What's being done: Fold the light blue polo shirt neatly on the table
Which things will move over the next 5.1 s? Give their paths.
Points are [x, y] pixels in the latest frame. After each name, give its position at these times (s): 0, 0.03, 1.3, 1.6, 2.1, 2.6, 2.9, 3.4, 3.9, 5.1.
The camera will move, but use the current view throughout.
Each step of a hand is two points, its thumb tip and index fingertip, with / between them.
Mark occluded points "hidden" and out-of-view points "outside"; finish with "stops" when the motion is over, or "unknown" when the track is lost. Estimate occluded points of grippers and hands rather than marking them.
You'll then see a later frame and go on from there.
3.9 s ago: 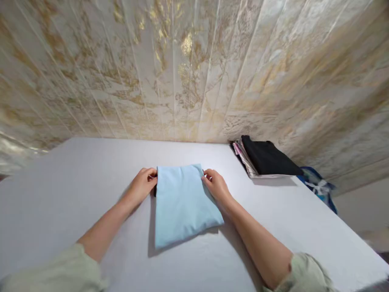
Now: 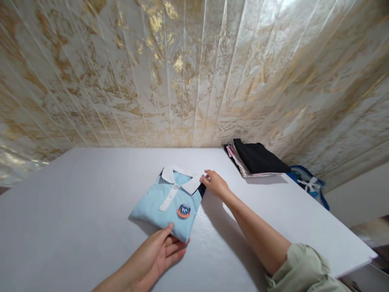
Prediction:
light blue polo shirt: [170, 203] [170, 203] [178, 196] [179, 196] [180, 197] [179, 196] [178, 195] [178, 196] stops
left hand: [176, 225]/[182, 226] [179, 223]/[184, 225] [157, 175]/[158, 172] [160, 173]/[160, 172] [162, 170]/[164, 169] [164, 174]/[169, 162] [161, 172]/[163, 162] [161, 172]/[160, 160] [165, 173]/[165, 175] [164, 165]/[166, 165]
right hand: [202, 179]/[204, 172] [201, 179]/[203, 173] [205, 173]/[205, 171] [201, 174]/[201, 172] [197, 170]/[198, 173] [196, 170]/[199, 173] [198, 170]/[200, 173] [176, 159]/[174, 154] [170, 161]/[169, 162] [171, 163]/[171, 161]

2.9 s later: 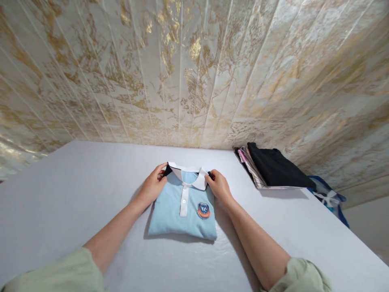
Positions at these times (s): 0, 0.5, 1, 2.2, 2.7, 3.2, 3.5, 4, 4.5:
left hand: [166, 177]/[168, 164] [166, 176]/[166, 162] [169, 177]/[169, 180] [170, 168]/[171, 167] [175, 166]/[176, 162] [202, 200]/[206, 197] [203, 201]/[206, 197] stops
right hand: [207, 176]/[208, 179] [184, 163]/[182, 157] [176, 165]/[175, 165] [177, 166]/[177, 164] [181, 160]/[180, 154] [213, 177]/[210, 176] [213, 181]/[209, 178] [210, 176]/[207, 176] [213, 172]/[213, 176]

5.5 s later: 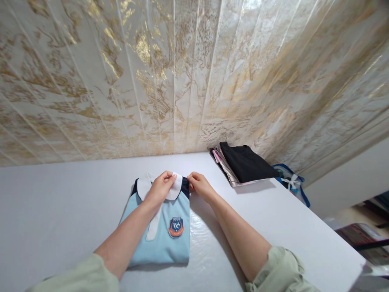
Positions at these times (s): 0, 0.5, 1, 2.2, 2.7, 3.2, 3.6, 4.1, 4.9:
left hand: [179, 176]/[175, 180] [180, 179]/[177, 182] [176, 183]/[178, 177] [175, 182]/[181, 176] [128, 196]/[127, 201] [132, 198]/[132, 199] [134, 197]/[133, 198] [134, 193]/[133, 199] [134, 198]/[136, 191]
right hand: [187, 177]/[189, 182] [189, 181]/[189, 181] [190, 181]/[188, 179] [183, 183]/[179, 177] [186, 181]/[182, 174] [139, 182]/[139, 180] [139, 182]/[140, 180] [136, 179]/[137, 178] [142, 178]/[138, 173]

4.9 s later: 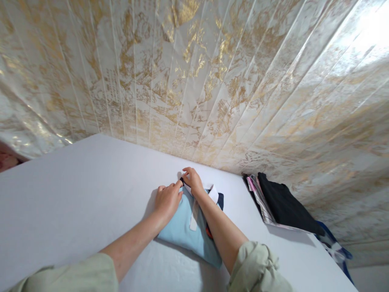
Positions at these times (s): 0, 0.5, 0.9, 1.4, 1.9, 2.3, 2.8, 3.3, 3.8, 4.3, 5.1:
left hand: [180, 191]/[182, 187] [178, 191]/[179, 190] [198, 207]/[200, 194] [211, 236]/[210, 215] [211, 237]/[209, 215] [211, 237]/[210, 215] [203, 276]/[212, 239] [192, 245]/[193, 237] [194, 226]/[190, 226] [210, 280]/[223, 253] [217, 272]/[217, 262]
right hand: [184, 177]/[182, 171] [180, 185]/[184, 173] [208, 181]/[210, 171] [224, 191]/[219, 186] [199, 185]/[200, 182] [202, 182]/[204, 182] [200, 182]/[202, 181] [200, 181]/[202, 182] [201, 181]/[202, 182] [203, 179]/[203, 181] [217, 186]/[217, 189]

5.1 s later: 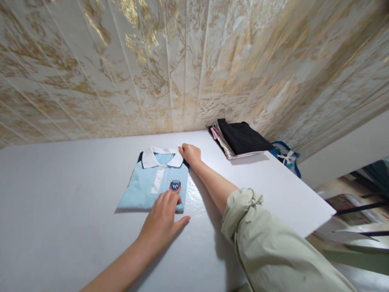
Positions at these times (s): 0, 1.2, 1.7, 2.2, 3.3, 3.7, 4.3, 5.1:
light blue polo shirt: [157, 181] [144, 170] [144, 170] [143, 172] [141, 173] [143, 172] stops
left hand: [183, 212]/[181, 206] [130, 203]/[135, 197] [133, 198]/[134, 193] [133, 206]/[139, 201] [132, 208]/[138, 202] [134, 205]/[140, 201] [136, 203]/[140, 201] [138, 204]/[141, 201]
right hand: [180, 148]/[183, 151] [153, 193]/[150, 185] [147, 197]/[146, 184] [160, 179]/[154, 175] [179, 166]/[173, 161] [190, 161]/[185, 158] [187, 161]/[188, 163] [186, 158]/[185, 158]

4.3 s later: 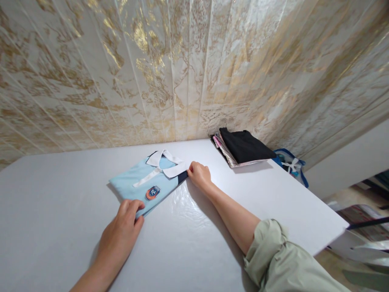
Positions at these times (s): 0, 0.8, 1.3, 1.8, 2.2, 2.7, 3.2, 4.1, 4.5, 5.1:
light blue polo shirt: [148, 179] [149, 179] [155, 200] [160, 211] [160, 209] [159, 211] [160, 213] [164, 215] [161, 215] [160, 214]
left hand: [139, 213]/[143, 210] [141, 213]/[145, 210] [161, 236]/[159, 243] [151, 232]/[151, 209] [151, 231]/[151, 208] [131, 199]/[129, 190] [137, 193]/[136, 196] [140, 194]/[136, 191] [143, 194]/[143, 180] [148, 195]/[149, 188]
right hand: [190, 170]/[190, 171] [189, 166]/[188, 166] [195, 177]/[193, 177] [159, 170]/[159, 168] [161, 163]/[158, 163] [149, 167]/[150, 167] [150, 166]/[150, 167] [149, 167]/[150, 167] [149, 168]/[150, 167] [153, 168]/[150, 165]

